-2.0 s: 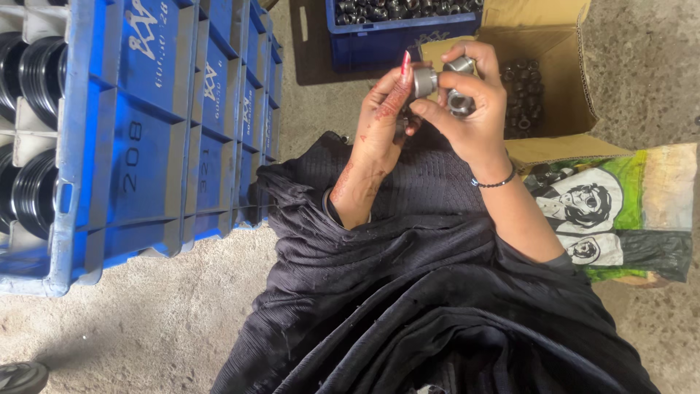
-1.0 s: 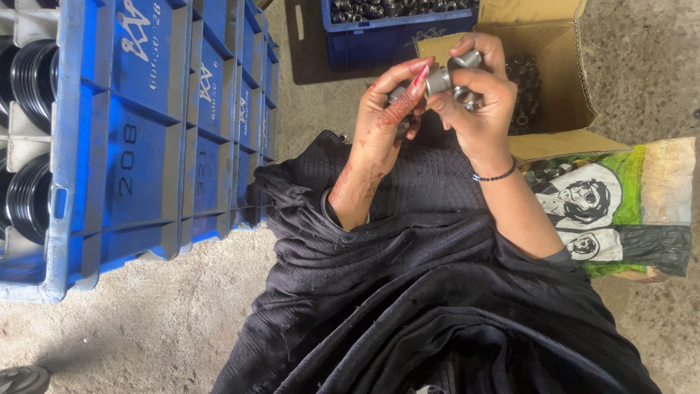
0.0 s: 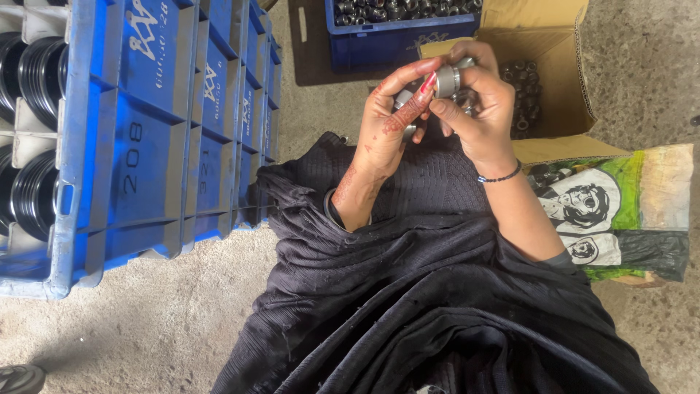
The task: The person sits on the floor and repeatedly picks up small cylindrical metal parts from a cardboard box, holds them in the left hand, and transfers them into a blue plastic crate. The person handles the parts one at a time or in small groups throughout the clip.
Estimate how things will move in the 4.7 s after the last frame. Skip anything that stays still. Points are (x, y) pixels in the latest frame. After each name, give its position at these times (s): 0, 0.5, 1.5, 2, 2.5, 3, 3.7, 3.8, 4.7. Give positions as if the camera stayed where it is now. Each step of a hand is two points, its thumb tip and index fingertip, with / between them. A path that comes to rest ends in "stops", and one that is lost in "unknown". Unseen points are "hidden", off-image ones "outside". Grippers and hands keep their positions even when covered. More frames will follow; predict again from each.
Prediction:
handful of cylindrical metal parts: (457, 86) (475, 84) (455, 99) (461, 85) (461, 84) (459, 85) (477, 91) (482, 85) (462, 94)
left hand: (430, 92)/(435, 65) (400, 79)/(403, 59) (411, 80)/(418, 49) (416, 83)/(426, 65) (415, 79)/(425, 61) (415, 76)/(432, 65) (378, 68)/(392, 57) (383, 71)/(399, 52) (428, 91)/(431, 58)
right hand: (430, 99)/(436, 86) (515, 50)/(494, 70) (436, 102)/(436, 92) (432, 98)/(441, 86) (429, 97)/(438, 89) (428, 100)/(438, 89) (522, 66)/(497, 98) (527, 58)/(510, 93) (437, 96)/(442, 88)

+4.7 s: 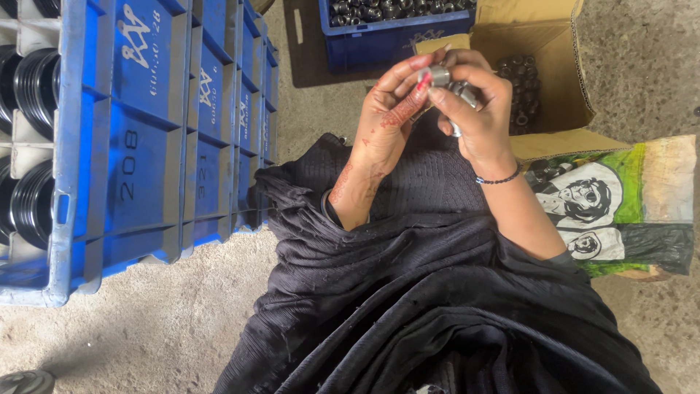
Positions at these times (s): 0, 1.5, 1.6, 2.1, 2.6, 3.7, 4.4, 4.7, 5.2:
handful of cylindrical metal parts: (458, 91) (458, 91) (459, 93) (457, 95) (458, 93) (451, 96) outside hidden hidden
left hand: (424, 89)/(427, 56) (400, 71)/(426, 64) (396, 71)/(426, 67) (399, 68)/(423, 71) (378, 70)/(412, 82) (371, 66)/(418, 78) (420, 72)/(416, 65) (427, 65)/(425, 60) (360, 84)/(365, 79)
right hand: (434, 93)/(438, 85) (434, 106)/(440, 88) (428, 108)/(436, 92) (423, 111)/(440, 97) (425, 110)/(435, 91) (419, 109)/(427, 95) outside outside (506, 75)/(535, 39)

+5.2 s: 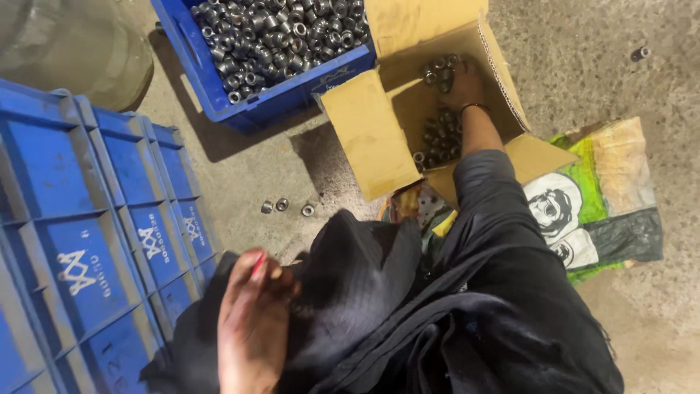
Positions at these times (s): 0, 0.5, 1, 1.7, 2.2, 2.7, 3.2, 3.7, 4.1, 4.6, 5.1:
handful of cylindrical metal parts: hidden hidden (427, 81) (402, 89) (403, 96) (410, 78) (269, 241) (291, 248) (284, 282) (285, 260) (285, 261)
left hand: (253, 280)/(260, 260) (232, 300)/(241, 284) (228, 307)/(234, 295) (234, 307)/(249, 294) (243, 299)/(256, 291) (241, 282)/(263, 269) (222, 238)/(258, 205) (259, 220)/(250, 229) (239, 257)/(267, 268) (239, 243)/(267, 247) (237, 246)/(266, 251)
right hand: (435, 97)/(454, 49) (415, 92)/(442, 56) (405, 105)/(429, 68) (383, 107)/(391, 86) (392, 85)/(394, 74) (392, 74)/(397, 70) (265, 263)/(261, 243) (279, 300)/(278, 267) (411, 104)/(406, 84) (383, 118)/(372, 84) (386, 120)/(377, 74)

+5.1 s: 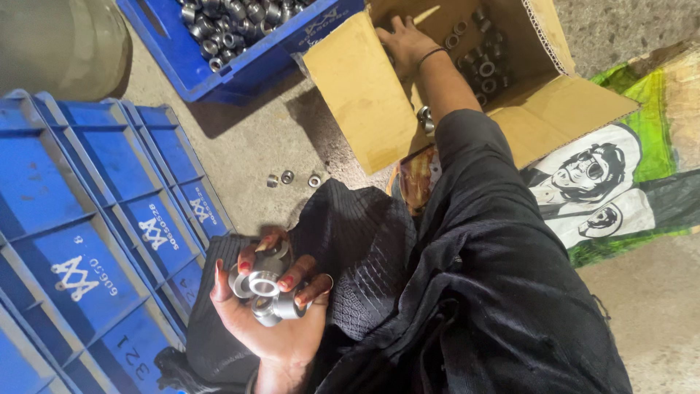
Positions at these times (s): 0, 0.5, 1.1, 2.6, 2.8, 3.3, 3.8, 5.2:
handful of cylindrical metal parts: (266, 286) (267, 289) (267, 290) (284, 313) (283, 327) (275, 339) (262, 352) (287, 334)
left hand: (214, 270)/(245, 275) (215, 275)/(246, 278) (216, 277)/(247, 275) (236, 293)/(265, 261) (230, 307)/(256, 280) (218, 322)/(228, 287) (213, 340)/(230, 314) (228, 338)/(241, 328)
right hand: (388, 82)/(372, 29) (378, 93)/(365, 61) (387, 86)/(373, 61) (325, 359)/(310, 360) (318, 359)/(307, 363) (316, 370)/(267, 387) (313, 384)/outside (376, 342)/(362, 317)

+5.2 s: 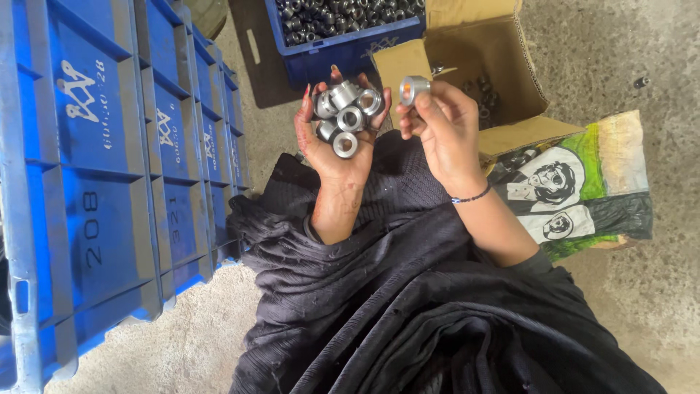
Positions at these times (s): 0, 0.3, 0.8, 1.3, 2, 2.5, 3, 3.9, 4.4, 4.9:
cylindrical steel bushing: (415, 91) (418, 99) (421, 105) (430, 105) (443, 113) (442, 107) (434, 111) (437, 119) (438, 124) (443, 117)
cylindrical steel bushing: (369, 102) (372, 106) (378, 109) (380, 111) (383, 109) (381, 109) (380, 107) (396, 112) (414, 107) (422, 109)
cylindrical steel bushing: (345, 94) (346, 98) (353, 101) (357, 100) (359, 99) (357, 99) (355, 98) (364, 101) (348, 98) (365, 103)
left hand: (303, 101)/(318, 92) (307, 104)/(322, 95) (315, 106)/(330, 97) (316, 107)/(332, 97) (318, 107)/(333, 98) (316, 105)/(334, 99) (313, 106)/(332, 95) (322, 107)/(335, 94) (303, 110)/(318, 99) (322, 108)/(339, 96)
right hand: (425, 99)/(414, 94) (409, 118)/(409, 100) (407, 124)/(409, 104) (411, 120)/(414, 103) (414, 131)/(422, 110) (418, 123)/(424, 106) (405, 104)/(402, 95) (385, 131)/(401, 117) (403, 130)/(401, 104) (402, 128)/(407, 108)

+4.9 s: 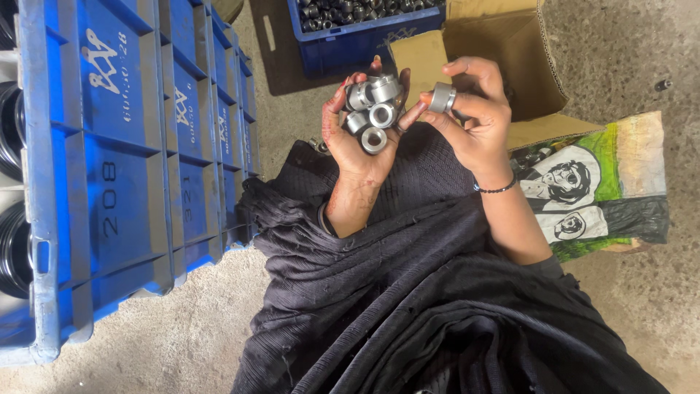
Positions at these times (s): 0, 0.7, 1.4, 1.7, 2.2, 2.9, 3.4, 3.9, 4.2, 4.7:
handful of cylindrical metal parts: (373, 111) (374, 110) (372, 110) (374, 112) (374, 113) (376, 113) (384, 116) (390, 119) (394, 125) (382, 118)
cylindrical steel bushing: (442, 97) (436, 103) (430, 99) (434, 92) (432, 90) (463, 97) hidden hidden hidden hidden
cylindrical steel bushing: (384, 89) (387, 88) (385, 89) (387, 91) (387, 91) (389, 92) (403, 86) (414, 75) (426, 86) (429, 87)
left hand: (340, 92)/(358, 81) (341, 92)/(362, 79) (337, 94)/(359, 80) (341, 94)/(362, 80) (342, 96)/(363, 84) (346, 94)/(364, 84) (354, 92)/(371, 84) (358, 91)/(382, 86) (368, 94)/(393, 93) (349, 92)/(376, 87)
right hand: (421, 116)/(426, 95) (416, 121)/(425, 102) (419, 116)/(420, 103) (422, 103)/(423, 100) (437, 90)/(420, 88) (485, 69)/(475, 72) (419, 102)/(418, 75) (426, 86)/(426, 80) (411, 99)/(432, 88) (416, 108)/(423, 88)

